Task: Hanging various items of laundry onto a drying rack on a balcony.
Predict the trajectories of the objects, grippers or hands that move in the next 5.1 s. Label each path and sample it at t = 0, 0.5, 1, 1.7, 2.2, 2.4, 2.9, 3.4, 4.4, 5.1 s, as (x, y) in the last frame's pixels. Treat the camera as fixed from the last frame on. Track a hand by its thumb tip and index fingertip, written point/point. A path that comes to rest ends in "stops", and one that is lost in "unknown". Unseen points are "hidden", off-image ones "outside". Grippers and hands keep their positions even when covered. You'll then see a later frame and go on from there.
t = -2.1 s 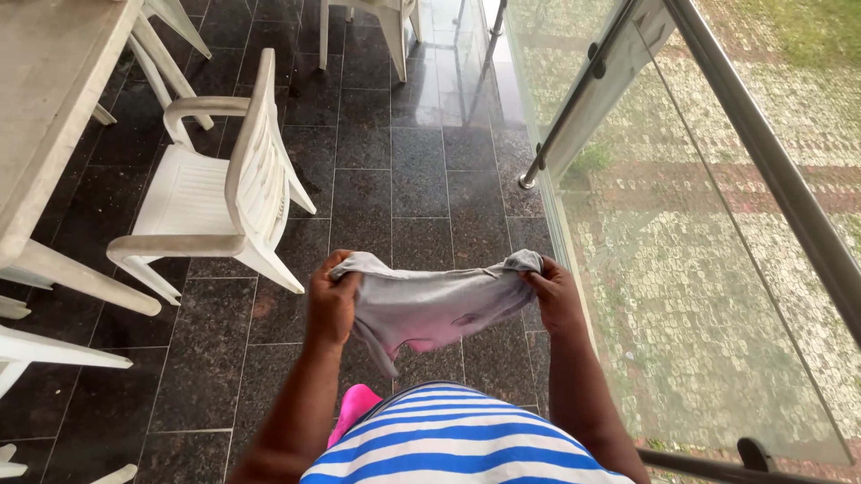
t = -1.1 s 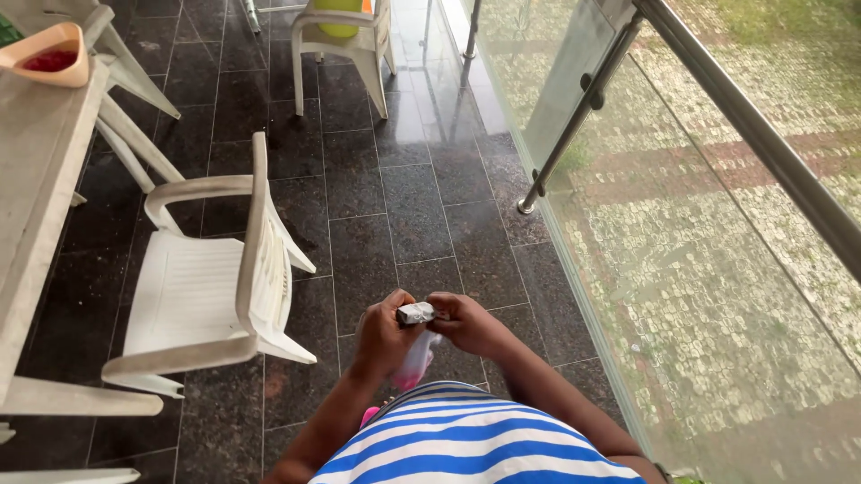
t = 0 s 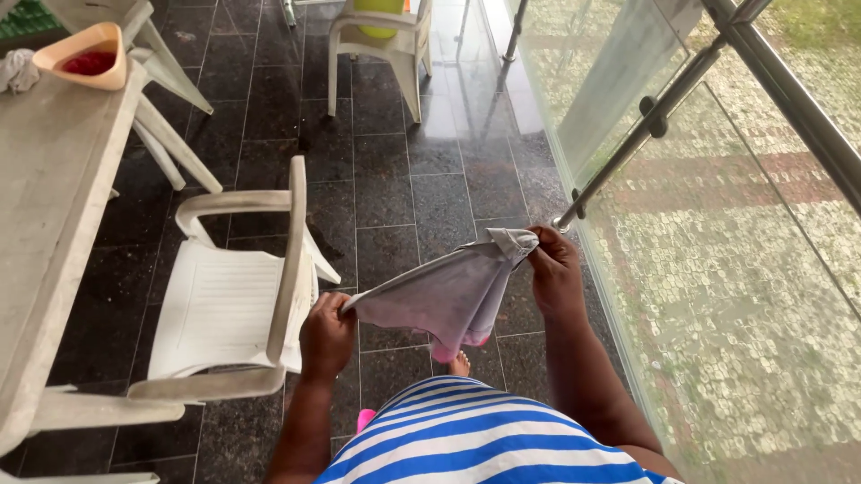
grey shirt with pink print: (444, 293) (460, 229) (510, 163) (446, 148) (412, 126) (396, 119) (381, 85) (399, 43) (380, 5) outside
left hand: (358, 304)/(351, 304) (370, 225)/(375, 228) (415, 165)/(415, 161) (370, 137)/(372, 148) (347, 121)/(353, 121) (331, 112)/(338, 111) (323, 86)/(330, 83) (348, 48)/(353, 46) (325, 8)/(330, 6) outside
right hand: (525, 240)/(517, 238) (558, 185)/(550, 183) (595, 139)/(587, 133) (538, 123)/(526, 115) (484, 81)/(476, 83) (468, 72)/(461, 76) (448, 47)/(442, 50) (449, 2)/(443, 8) outside outside

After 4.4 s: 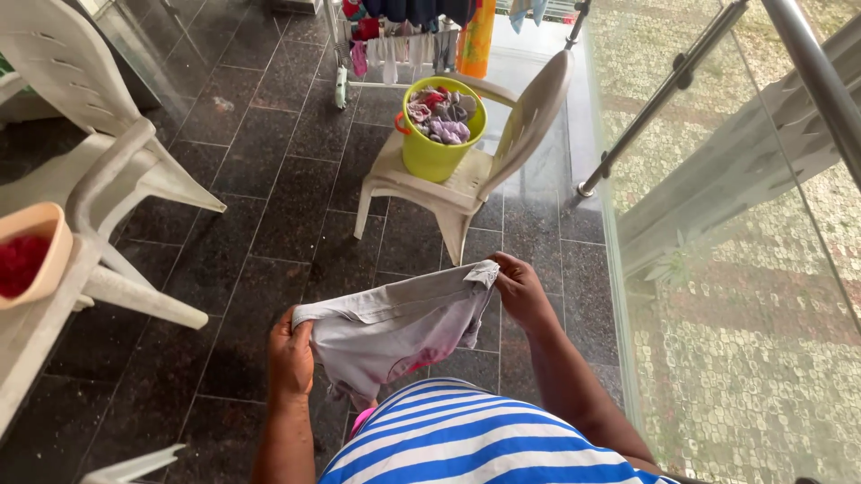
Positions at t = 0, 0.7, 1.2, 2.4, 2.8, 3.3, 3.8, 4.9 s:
grey shirt with pink print: (398, 325) (315, 247) (288, 238) (322, 128) (317, 116) (279, 77) (228, 48) (207, 10)
left hand: (310, 316)/(319, 311) (230, 245)/(240, 241) (205, 232)/(216, 231) (246, 131)/(255, 129) (244, 124)/(250, 119) (205, 84)/(211, 80) (159, 55)/(166, 54) (143, 8)/(153, 10)
right hand: (484, 267)/(477, 270) (400, 205)/(394, 208) (373, 188)/(367, 192) (389, 83)/(384, 88) (382, 65)/(376, 68) (341, 28)/(337, 35) (295, 10)/(292, 14) outside

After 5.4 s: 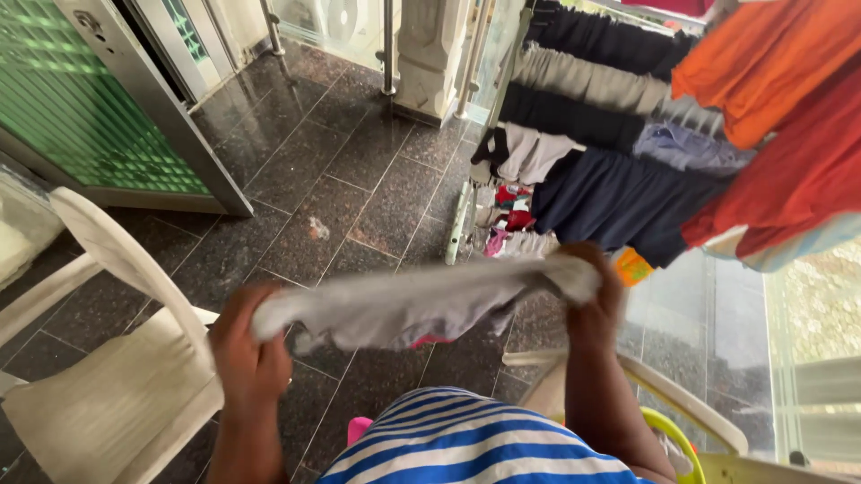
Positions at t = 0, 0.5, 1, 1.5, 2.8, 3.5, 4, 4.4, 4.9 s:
grey shirt with pink print: (424, 302) (415, 230) (353, 205) (308, 170) (331, 139) (353, 85) (361, 63) (348, 17) outside
left hand: (282, 306)/(283, 290) (299, 249)/(300, 246) (263, 185)/(269, 182) (228, 166)/(235, 164) (253, 130)/(260, 133) (285, 72)/(289, 77) (298, 38)/(303, 45) outside/(296, 1) outside
right hand: (554, 274)/(548, 251) (529, 207)/(527, 192) (443, 172)/(438, 164) (402, 155)/(398, 151) (413, 123)/(406, 122) (428, 78)/(423, 79) (430, 51)/(426, 52) (418, 21)/(415, 23) outside

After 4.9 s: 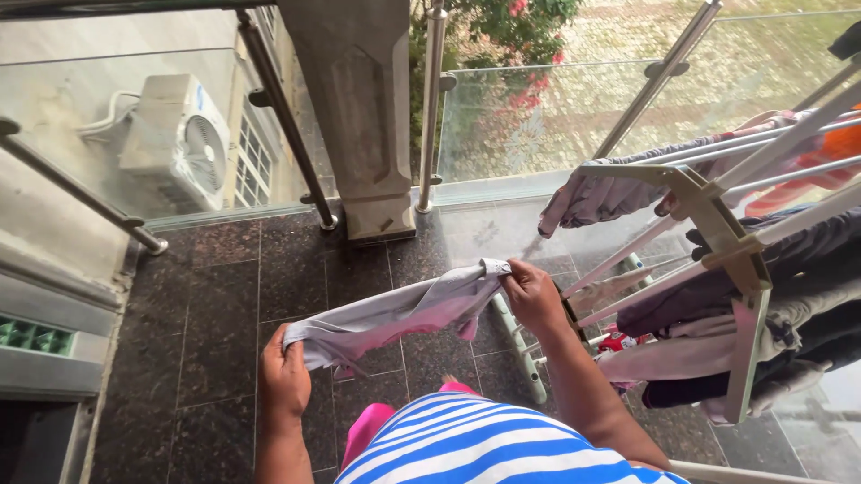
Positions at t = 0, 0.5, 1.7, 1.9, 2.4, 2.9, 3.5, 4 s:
grey shirt with pink print: (398, 315) (427, 214) (451, 120) (451, 97) (453, 78) (486, 73) (548, 38) (590, 53)
left hand: (299, 333)/(311, 326) (318, 234)/(322, 225) (380, 91)/(392, 92) (379, 60)/(392, 65) (396, 34)/(407, 40) (433, 26)/(444, 28) outside/(508, 2) outside/(572, 6)
right hand: (503, 274)/(500, 271) (522, 191)/(518, 171) (535, 122)/(524, 116) (535, 106)/(525, 100) (538, 107)/(530, 102) (567, 108)/(566, 102) (623, 80)/(621, 75) (645, 102)/(650, 95)

